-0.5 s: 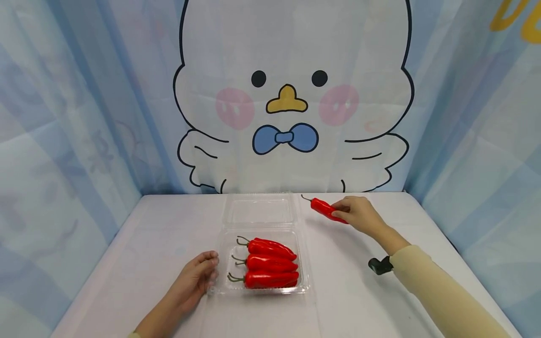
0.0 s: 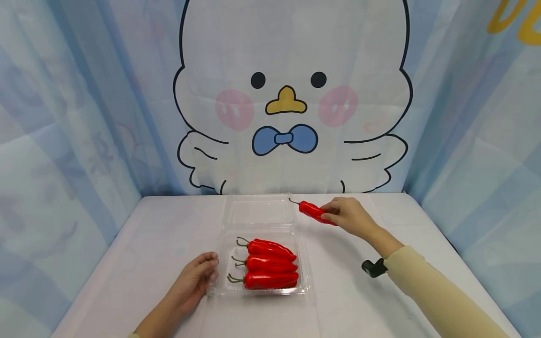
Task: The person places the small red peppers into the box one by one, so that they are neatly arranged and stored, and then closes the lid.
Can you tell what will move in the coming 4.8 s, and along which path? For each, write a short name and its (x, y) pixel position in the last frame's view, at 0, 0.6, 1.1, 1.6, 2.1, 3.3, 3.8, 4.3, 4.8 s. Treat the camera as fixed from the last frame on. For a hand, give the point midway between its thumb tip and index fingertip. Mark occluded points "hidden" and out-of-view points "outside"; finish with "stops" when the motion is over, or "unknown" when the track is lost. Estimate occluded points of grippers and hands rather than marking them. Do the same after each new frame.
small red pepper: (314, 212) (299, 216) (283, 224) (270, 232) (268, 236) (269, 238) (269, 238) (269, 238) (275, 233)
left hand: (219, 257) (220, 257) (220, 257) (220, 257) (220, 257) (221, 257) (220, 237) (228, 225) (232, 221)
right hand: (322, 213) (307, 218) (290, 225) (279, 232) (276, 236) (281, 226) (302, 222) stops

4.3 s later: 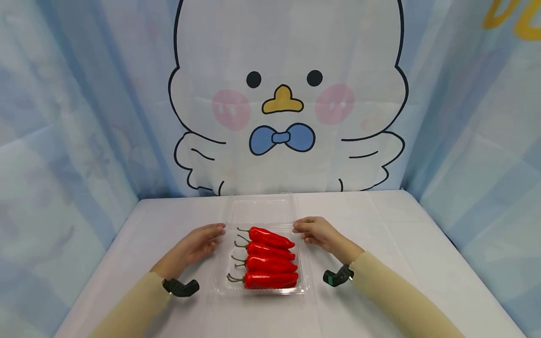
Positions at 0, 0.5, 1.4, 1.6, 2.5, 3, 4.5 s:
small red pepper: (269, 238) (274, 233) (285, 224) (285, 224) (284, 225) (282, 225) (282, 212)
clear plastic clamshell box: (262, 250) (267, 246) (278, 234) (278, 233) (277, 244) (277, 247) (275, 231)
left hand: (226, 225) (231, 222) (242, 213) (243, 212) (239, 216) (236, 232) (239, 256)
right hand: (296, 223) (297, 220) (308, 211) (309, 210) (313, 218) (316, 237) (317, 255)

